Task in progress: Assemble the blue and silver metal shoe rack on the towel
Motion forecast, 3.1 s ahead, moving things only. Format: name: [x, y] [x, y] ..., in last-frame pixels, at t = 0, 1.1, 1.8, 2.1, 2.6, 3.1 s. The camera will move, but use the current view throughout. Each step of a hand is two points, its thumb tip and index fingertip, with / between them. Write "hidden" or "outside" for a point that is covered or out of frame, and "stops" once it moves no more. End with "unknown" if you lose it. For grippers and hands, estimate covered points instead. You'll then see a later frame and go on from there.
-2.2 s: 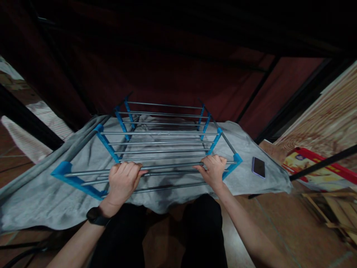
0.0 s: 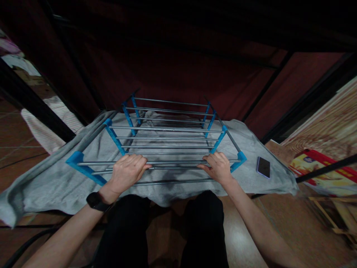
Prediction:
blue and silver metal shoe rack: [166, 143] [166, 143] [167, 147] [166, 147] [165, 149] [159, 150]
left hand: [150, 165]/[143, 167] [146, 168]/[148, 158] [137, 193]/[142, 185] [147, 175]/[150, 167] [103, 188]/[97, 185] [94, 167]/[96, 176]
right hand: [199, 164]/[204, 161] [216, 173]/[216, 165] [183, 187]/[175, 182] [155, 175]/[152, 167] [149, 173]/[157, 172] [147, 175]/[158, 174]

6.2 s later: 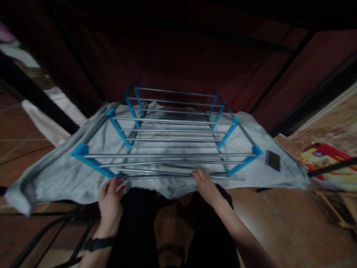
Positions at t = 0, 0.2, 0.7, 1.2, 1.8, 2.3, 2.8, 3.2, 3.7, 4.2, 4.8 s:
blue and silver metal shoe rack: [172, 136] [172, 136] [172, 136] [172, 136] [172, 138] [174, 135] [191, 135] [198, 135] [191, 136] [185, 136] [183, 136]
silver metal rod: [182, 174] [184, 178] [177, 177] [177, 176] [174, 175] [173, 174] [173, 170] [175, 170] [176, 170] [173, 171] [171, 172]
left hand: [116, 181]/[116, 180] [119, 177]/[121, 175] [122, 175]/[122, 177] [122, 173]/[125, 173] [123, 173]/[123, 172] [148, 179]/[145, 182] [226, 178]/[228, 170] [239, 175]/[237, 173] [238, 173]/[236, 172] [236, 172]/[235, 171] [237, 171]/[236, 169]
right hand: [200, 180]/[191, 175] [200, 182]/[190, 176] [191, 177]/[183, 172] [190, 178]/[182, 173] [187, 176]/[179, 171] [184, 176]/[177, 170] [178, 172]/[177, 171] [176, 177]/[174, 169] [244, 185]/[239, 182] [243, 161]/[236, 162] [238, 169]/[235, 164]

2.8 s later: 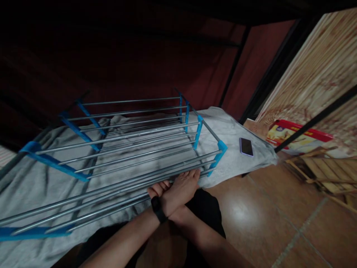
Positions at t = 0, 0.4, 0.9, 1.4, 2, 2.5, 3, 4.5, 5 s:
blue and silver metal shoe rack: [145, 153] [152, 151] [150, 152] [146, 152] [144, 152] [147, 151] [146, 151] [146, 154] [141, 154]
silver metal rod: [142, 195] [144, 195] [146, 194] [144, 195] [142, 196] [147, 197] [151, 198] [166, 196] [159, 196]
left hand: [203, 185]/[203, 175] [216, 175]/[214, 174] [215, 173]/[213, 173] [213, 173]/[213, 172] [214, 172]/[213, 169] unknown
right hand: [152, 193]/[151, 192] [148, 202]/[145, 193] [222, 186]/[217, 184] [216, 160]/[211, 162] [214, 170]/[211, 164] [214, 173]/[211, 166] [212, 169]/[211, 166] [208, 184]/[203, 182] [196, 188]/[191, 186]

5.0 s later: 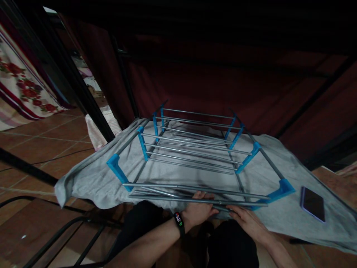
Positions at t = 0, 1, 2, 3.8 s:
silver metal rod: [192, 199] [199, 195] hidden [109, 195]
left hand: [218, 213]/[216, 200] [201, 201]/[200, 189] unknown
right hand: [231, 213]/[225, 208] [222, 204]/[220, 193] [170, 189]/[169, 190] [169, 186]/[171, 186]

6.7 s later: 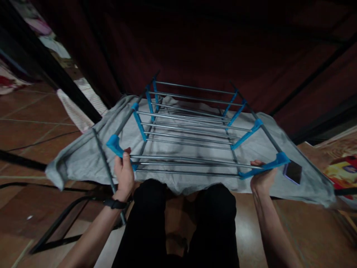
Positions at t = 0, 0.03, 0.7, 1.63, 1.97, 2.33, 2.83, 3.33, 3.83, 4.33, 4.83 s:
left hand: [126, 155]/[128, 150] [126, 155]/[128, 150] [130, 181]/[129, 172] [135, 172]/[136, 170] [135, 173]/[136, 169] [134, 172]/[135, 168] [134, 172]/[135, 168] [134, 173]/[135, 168] [136, 173]/[136, 168] [137, 173]/[138, 169] [139, 170]/[138, 169]

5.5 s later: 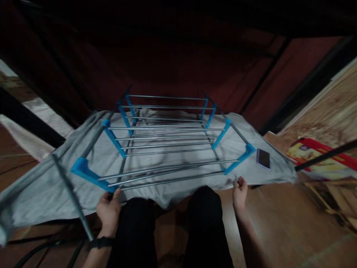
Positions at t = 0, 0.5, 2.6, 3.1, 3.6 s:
blue and silver metal shoe rack: [166, 141] [166, 142] [168, 140] [173, 139] [172, 139]
left hand: [119, 189]/[117, 192] [120, 189]/[118, 193] [156, 195]/[158, 188] [232, 171]/[229, 171] [233, 171]/[231, 170]
right hand: [236, 182]/[240, 178] [226, 176]/[225, 171] [181, 176]/[181, 175] [180, 175]/[177, 174] [239, 180]/[236, 173]

